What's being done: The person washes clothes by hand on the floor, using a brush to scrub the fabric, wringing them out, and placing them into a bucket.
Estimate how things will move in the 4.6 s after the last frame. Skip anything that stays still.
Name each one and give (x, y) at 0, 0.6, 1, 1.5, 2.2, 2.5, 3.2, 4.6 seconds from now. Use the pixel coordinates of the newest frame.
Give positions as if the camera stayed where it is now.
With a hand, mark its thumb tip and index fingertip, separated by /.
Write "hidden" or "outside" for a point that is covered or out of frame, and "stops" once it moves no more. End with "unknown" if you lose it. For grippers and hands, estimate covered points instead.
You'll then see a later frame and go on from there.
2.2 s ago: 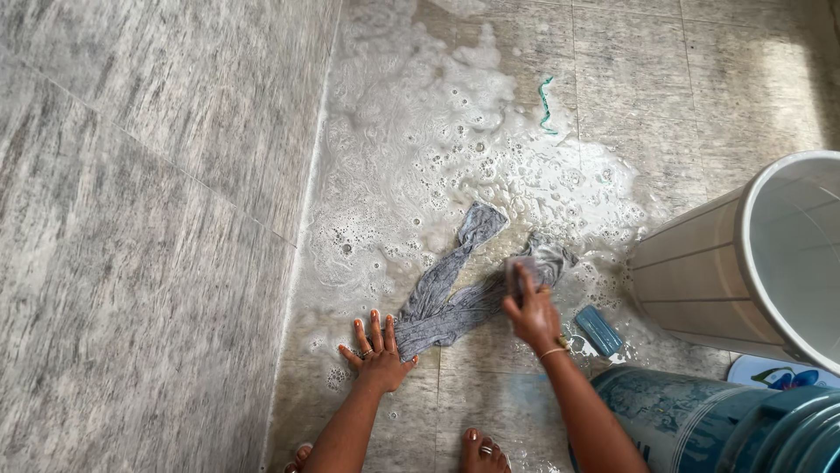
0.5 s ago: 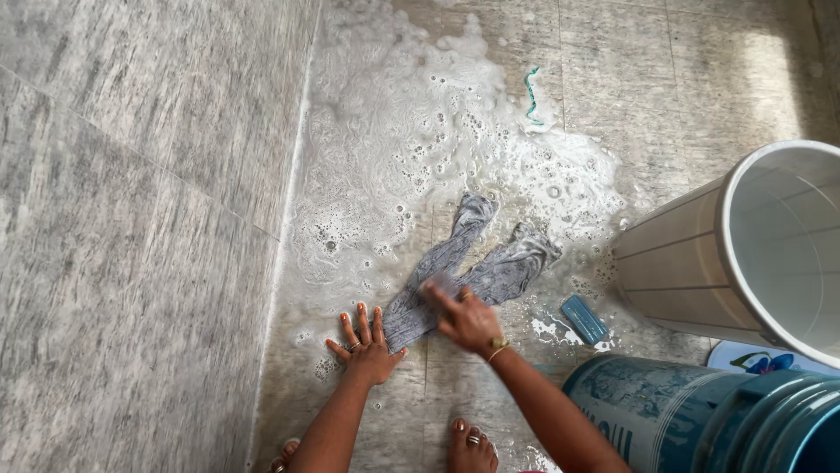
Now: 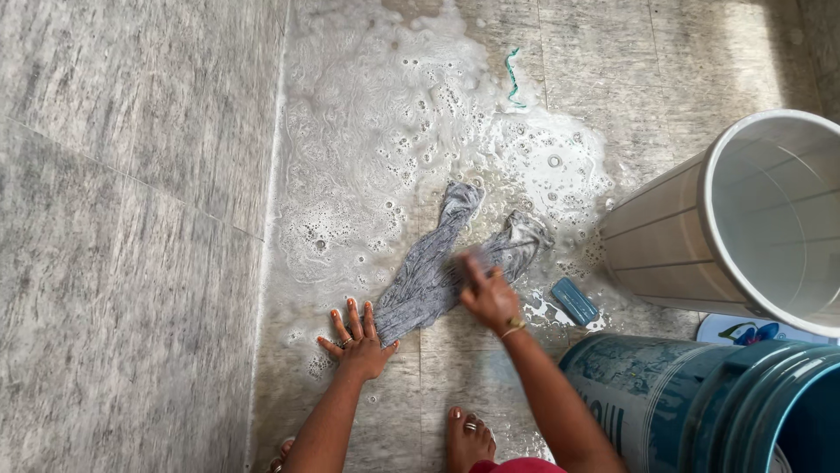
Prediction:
grey patterned pants: (436, 273) (429, 283) (444, 264) (453, 264) (436, 265) (449, 262) (427, 266) (434, 270)
purple-brown scrub brush: (470, 264) (524, 253) (393, 277) (387, 260) (497, 220) (398, 266) (432, 250) (489, 240)
left hand: (397, 346)/(365, 302) (355, 322)/(357, 275) (388, 306)/(374, 272) (385, 307)/(371, 271) (384, 316)/(376, 275) stops
right hand: (468, 290)/(467, 255) (509, 277)/(523, 243) (407, 300)/(393, 266) (402, 275)/(387, 251) (489, 243)/(492, 214) (409, 285)/(404, 254) (432, 278)/(425, 250) (475, 261)/(487, 233)

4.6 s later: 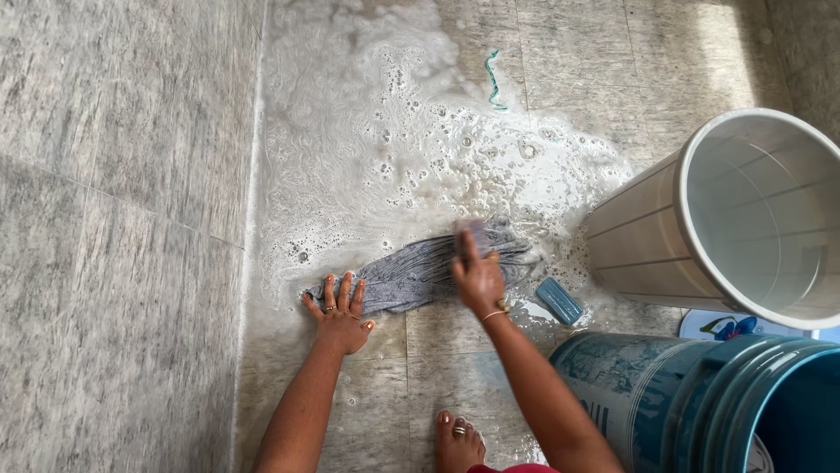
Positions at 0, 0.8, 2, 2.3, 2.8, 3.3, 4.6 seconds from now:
grey patterned pants: (417, 272) (416, 271) (427, 266) (443, 261) (420, 268) (415, 276) (397, 272)
purple-brown scrub brush: (471, 239) (461, 243) (575, 225) (439, 274) (534, 294) (511, 341) (511, 341)
left hand: (371, 321)/(360, 281) (371, 322)/(359, 281) (370, 313)/(364, 283) (368, 312)/(363, 287) (331, 280)/(336, 276) (335, 301)/(331, 289) (389, 312)/(374, 279)
right hand: (459, 261)/(469, 232) (442, 272)/(437, 238) (520, 241)/(536, 211) (432, 292)/(427, 258) (484, 313)/(528, 280) (508, 340)/(505, 318) (446, 236)/(455, 235)

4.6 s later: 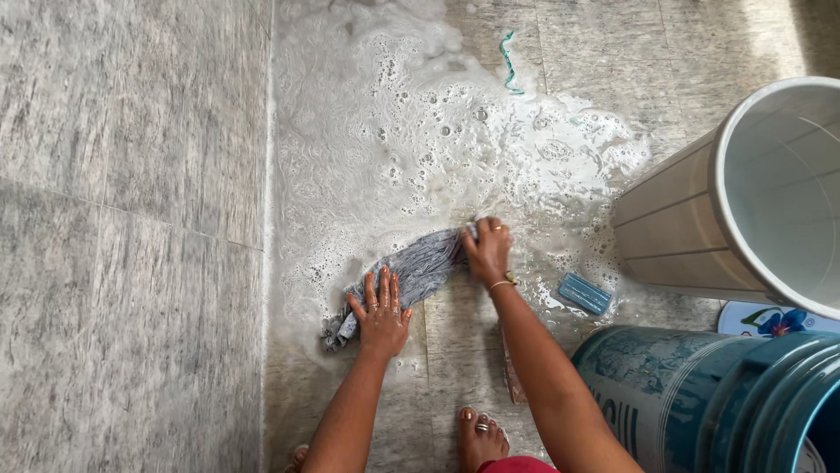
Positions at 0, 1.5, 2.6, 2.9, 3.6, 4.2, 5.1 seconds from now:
grey patterned pants: (415, 269) (435, 281) (422, 262) (427, 263) (380, 289) (434, 280) (446, 272)
purple-brown scrub brush: (512, 374) (512, 374) (512, 374) (512, 374) (512, 374) (512, 374) (506, 261)
left hand: (407, 310)/(392, 277) (414, 326)/(413, 293) (420, 279)/(395, 259) (410, 283)/(414, 272) (422, 281)/(420, 275) (431, 264)/(424, 262) (404, 270)/(389, 262)
right hand: (464, 232)/(474, 232) (420, 282)/(417, 278) (436, 274)/(437, 269) (428, 288)/(430, 287) (442, 276)/(443, 279) (458, 253)/(459, 254) (505, 289)/(520, 233)

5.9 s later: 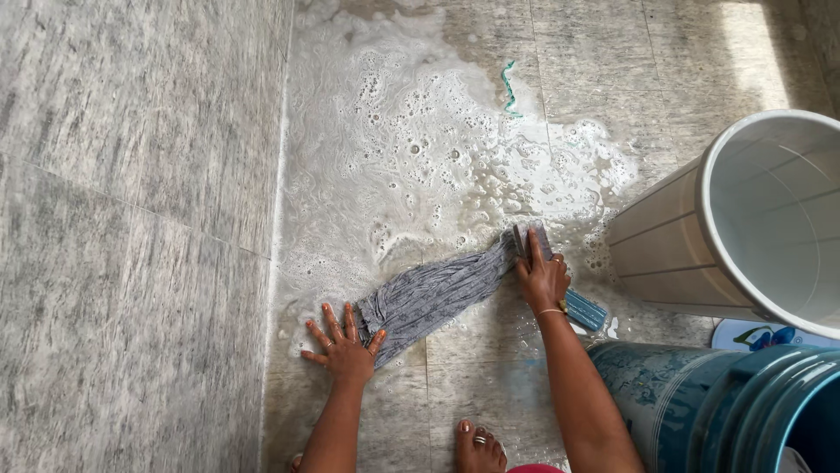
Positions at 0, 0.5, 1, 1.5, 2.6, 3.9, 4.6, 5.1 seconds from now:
grey patterned pants: (430, 294) (437, 290) (434, 289) (436, 288) (433, 289) (449, 280) (416, 300) (413, 295)
purple-brown scrub brush: (530, 242) (546, 236) (550, 231) (542, 233) (544, 243) (404, 308) (414, 282) (396, 271)
left hand: (384, 333)/(347, 303) (378, 331)/(345, 303) (378, 333)/(343, 305) (379, 334)/(345, 306) (376, 336)/(342, 307) (382, 334)/(348, 306) (333, 302)/(331, 315) (353, 331)/(342, 333)
right hand: (503, 265)/(510, 235) (511, 252)/(528, 230) (521, 243)/(535, 218) (514, 244)/(525, 223) (517, 251)/(531, 232) (423, 317)/(421, 289) (430, 308)/(432, 279) (422, 298)/(421, 271)

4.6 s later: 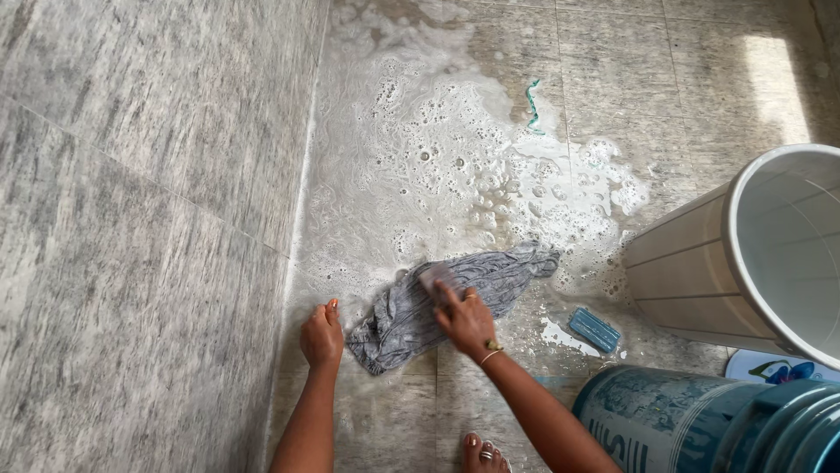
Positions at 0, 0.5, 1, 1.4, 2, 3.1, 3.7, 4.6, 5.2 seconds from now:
grey patterned pants: (423, 305) (419, 299) (427, 299) (445, 287) (433, 306) (436, 302) (439, 296) stops
purple-brown scrub brush: (437, 280) (426, 270) (469, 254) (400, 302) (468, 275) (546, 249) (531, 236) (486, 228) (525, 224)
left hand: (340, 302)/(338, 315) (358, 332)/(348, 334) (361, 343)/(352, 310) (368, 368)/(378, 315) (392, 386)/(375, 304) (391, 386)/(370, 303) (393, 384)/(371, 301) (376, 326)/(368, 303) (387, 285)/(379, 279)
right hand: (437, 313)/(440, 284) (429, 303)/(429, 277) (457, 283)/(463, 254) (420, 321)/(419, 288) (470, 307)/(467, 270) (525, 267)/(533, 241) (511, 259)/(520, 226) (481, 255)/(507, 235) (513, 252)/(534, 241)

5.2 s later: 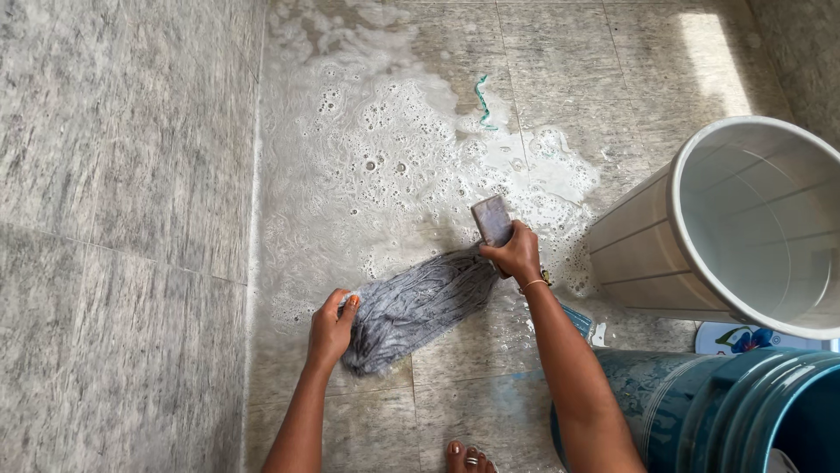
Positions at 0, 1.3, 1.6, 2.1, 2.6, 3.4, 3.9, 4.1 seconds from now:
grey patterned pants: (417, 305) (431, 283) stops
purple-brown scrub brush: (492, 222) (386, 321) (516, 237) (538, 223) (550, 246) (393, 350) (397, 344) (554, 264)
left hand: (357, 300)/(349, 294) (386, 354)/(372, 325) stops
right hand: (483, 251)/(503, 237) (404, 337)/(393, 304) (491, 260)/(494, 232) (514, 247)/(518, 230) (517, 262)/(527, 240) (412, 369)/(398, 337) (423, 354)/(413, 319) (520, 274)/(535, 252)

